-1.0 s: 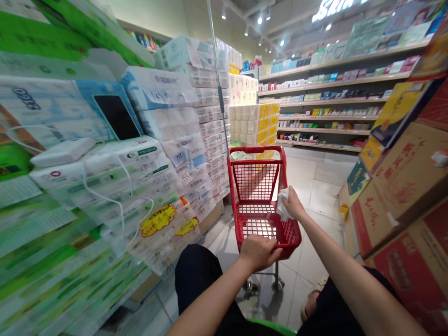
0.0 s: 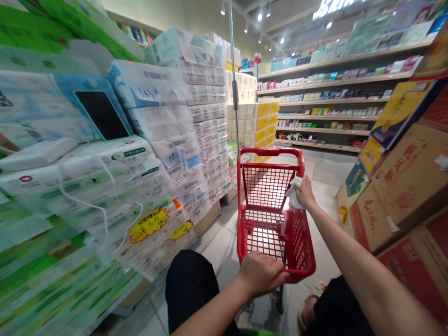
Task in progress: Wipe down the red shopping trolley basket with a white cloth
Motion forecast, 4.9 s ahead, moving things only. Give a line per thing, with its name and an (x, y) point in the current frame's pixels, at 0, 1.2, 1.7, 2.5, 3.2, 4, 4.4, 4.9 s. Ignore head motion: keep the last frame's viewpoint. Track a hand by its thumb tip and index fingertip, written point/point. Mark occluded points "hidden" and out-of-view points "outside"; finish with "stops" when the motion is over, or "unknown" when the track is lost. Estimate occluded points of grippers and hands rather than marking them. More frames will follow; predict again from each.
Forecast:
red shopping trolley: (272, 215) (268, 199) (268, 199) (268, 199) (267, 200) (268, 201) (267, 198) (271, 203)
white cloth: hidden (286, 248) (303, 276) (272, 250) (274, 258) (278, 255) (268, 247) (269, 253)
left hand: (286, 277)/(276, 273) (281, 247)/(282, 234) (288, 261)/(285, 238) (269, 230)/(269, 228) (277, 253)/(275, 239) (279, 255)/(273, 245) (270, 244)/(264, 237) (280, 259)/(281, 248)

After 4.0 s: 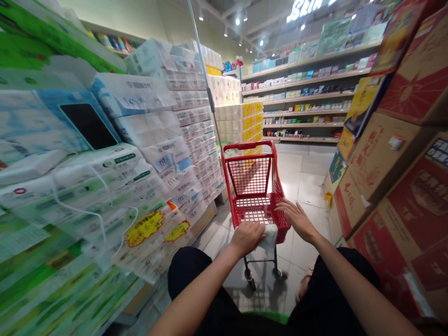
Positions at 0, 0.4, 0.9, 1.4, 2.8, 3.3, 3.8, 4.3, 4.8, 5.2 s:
red shopping trolley: (255, 191) (255, 189) (258, 192) (260, 191) (264, 197) (264, 196) (258, 192) (259, 194) (261, 196) (262, 196)
white cloth: (267, 237) (258, 231) (259, 236) (242, 224) (247, 208) (270, 236) (279, 235) (244, 198) (241, 198) (238, 197)
left hand: (268, 236)/(263, 229) (260, 228)/(254, 223) (269, 240)/(269, 230) (265, 229)/(260, 227) (249, 205)/(254, 203) (280, 249)/(275, 240) (284, 240)/(284, 230) (248, 201)/(248, 196) (240, 198)/(245, 192) (252, 203)/(252, 198)
right hand: (286, 213)/(276, 211) (271, 214)/(271, 218) (278, 226)/(278, 231) (274, 220)/(276, 225) (282, 229)/(282, 233) (293, 230)/(290, 230) (287, 233)/(281, 223) (279, 234)/(281, 227) (283, 239)/(286, 236) (282, 237)/(285, 235)

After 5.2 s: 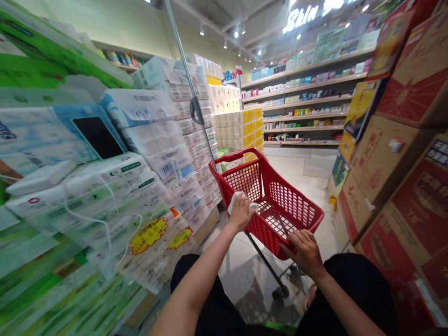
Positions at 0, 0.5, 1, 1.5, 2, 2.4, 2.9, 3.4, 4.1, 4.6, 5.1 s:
red shopping trolley: (263, 201) (263, 200) (265, 199) (264, 200) (264, 199) (258, 202) (256, 200) (248, 197) (248, 196) (249, 197) (253, 194)
white cloth: (239, 203) (247, 205) (268, 235) (246, 203) (246, 203) (236, 198) (240, 213) (245, 233) (244, 234) (244, 238) (231, 226)
left hand: (253, 208)/(254, 204) (249, 204)/(253, 199) (274, 251)/(273, 234) (253, 210)/(254, 203) (246, 206)/(251, 205) (237, 199)/(241, 202) unknown
right hand: (284, 242)/(288, 241) (280, 242)/(283, 241) (276, 250)/(274, 242) (273, 250)/(271, 242) (270, 251)/(268, 243) (271, 252)/(267, 238) (284, 238)/(290, 235) (270, 231)/(265, 231) (264, 232)/(266, 232) (270, 238)/(274, 235) (256, 236)/(255, 226)

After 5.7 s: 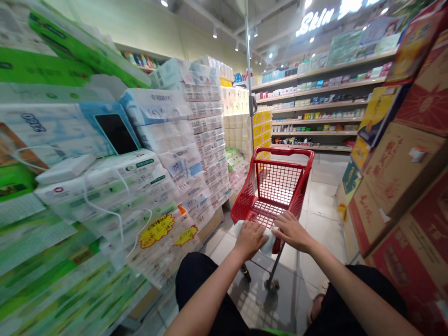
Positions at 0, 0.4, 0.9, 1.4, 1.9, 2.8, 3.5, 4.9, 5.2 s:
red shopping trolley: (273, 196) (276, 198) (273, 199) (270, 201) (270, 200) (267, 197) (266, 196) (270, 202) (270, 206)
white cloth: (260, 239) (272, 241) (247, 235) (257, 238) (243, 227) (260, 241) (287, 233) (289, 236) (292, 224)
left hand: (267, 238)/(264, 231) (279, 243)/(275, 235) (250, 234)/(249, 228) (275, 247)/(270, 240) (243, 230)/(243, 224) (253, 226)/(253, 226) (262, 244)/(264, 220) (264, 240)/(260, 239) (266, 246)/(259, 247)
right hand: (273, 231)/(278, 232) (278, 231)/(282, 233) (270, 234)/(271, 237) (271, 239)/(264, 220) (270, 234)/(263, 219) (269, 238)/(267, 231) (265, 235)/(262, 231) (295, 242)/(292, 224) (295, 220)/(294, 204)

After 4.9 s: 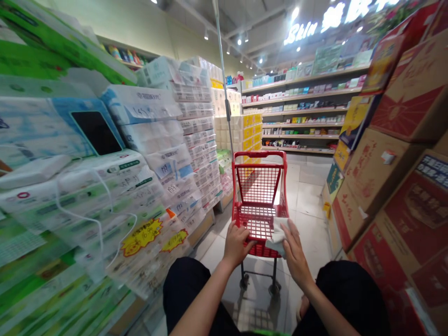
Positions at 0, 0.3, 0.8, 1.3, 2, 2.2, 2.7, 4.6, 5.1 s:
red shopping trolley: (260, 203) (260, 207) (254, 197) (250, 199) (250, 202) (253, 202) (258, 203) stops
white cloth: (279, 235) (282, 223) (271, 215) (264, 214) (270, 207) (274, 202) (281, 204) hidden hidden
left hand: (254, 241)/(251, 240) (256, 247)/(250, 248) (239, 223)/(239, 226) (256, 234)/(253, 227) (239, 244)/(229, 238) (241, 246)/(229, 236) (244, 244)/(232, 238) (264, 251)/(256, 245) (260, 255)/(253, 248)
right hand: (284, 241)/(282, 224) (284, 219)/(283, 204) (268, 220)/(262, 214) (267, 215)/(261, 211) (269, 208)/(264, 202) (274, 204)/(271, 198) (282, 206)/(276, 199) unknown

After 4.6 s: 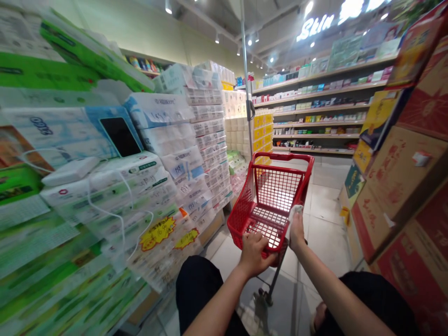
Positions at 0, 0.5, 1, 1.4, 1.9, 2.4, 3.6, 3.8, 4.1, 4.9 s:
white cloth: hidden hidden (289, 223) (285, 226) (287, 229) (300, 235) (281, 241) (283, 242) (302, 240) (275, 240)
left hand: (275, 255)/(268, 249) (271, 259)/(264, 252) (274, 258)/(266, 251) (275, 258)/(268, 250) (277, 252)/(274, 240) (256, 236)/(258, 229) (264, 239)/(268, 235) (266, 241)/(267, 235) (269, 242)/(270, 236) (266, 233)/(266, 227)

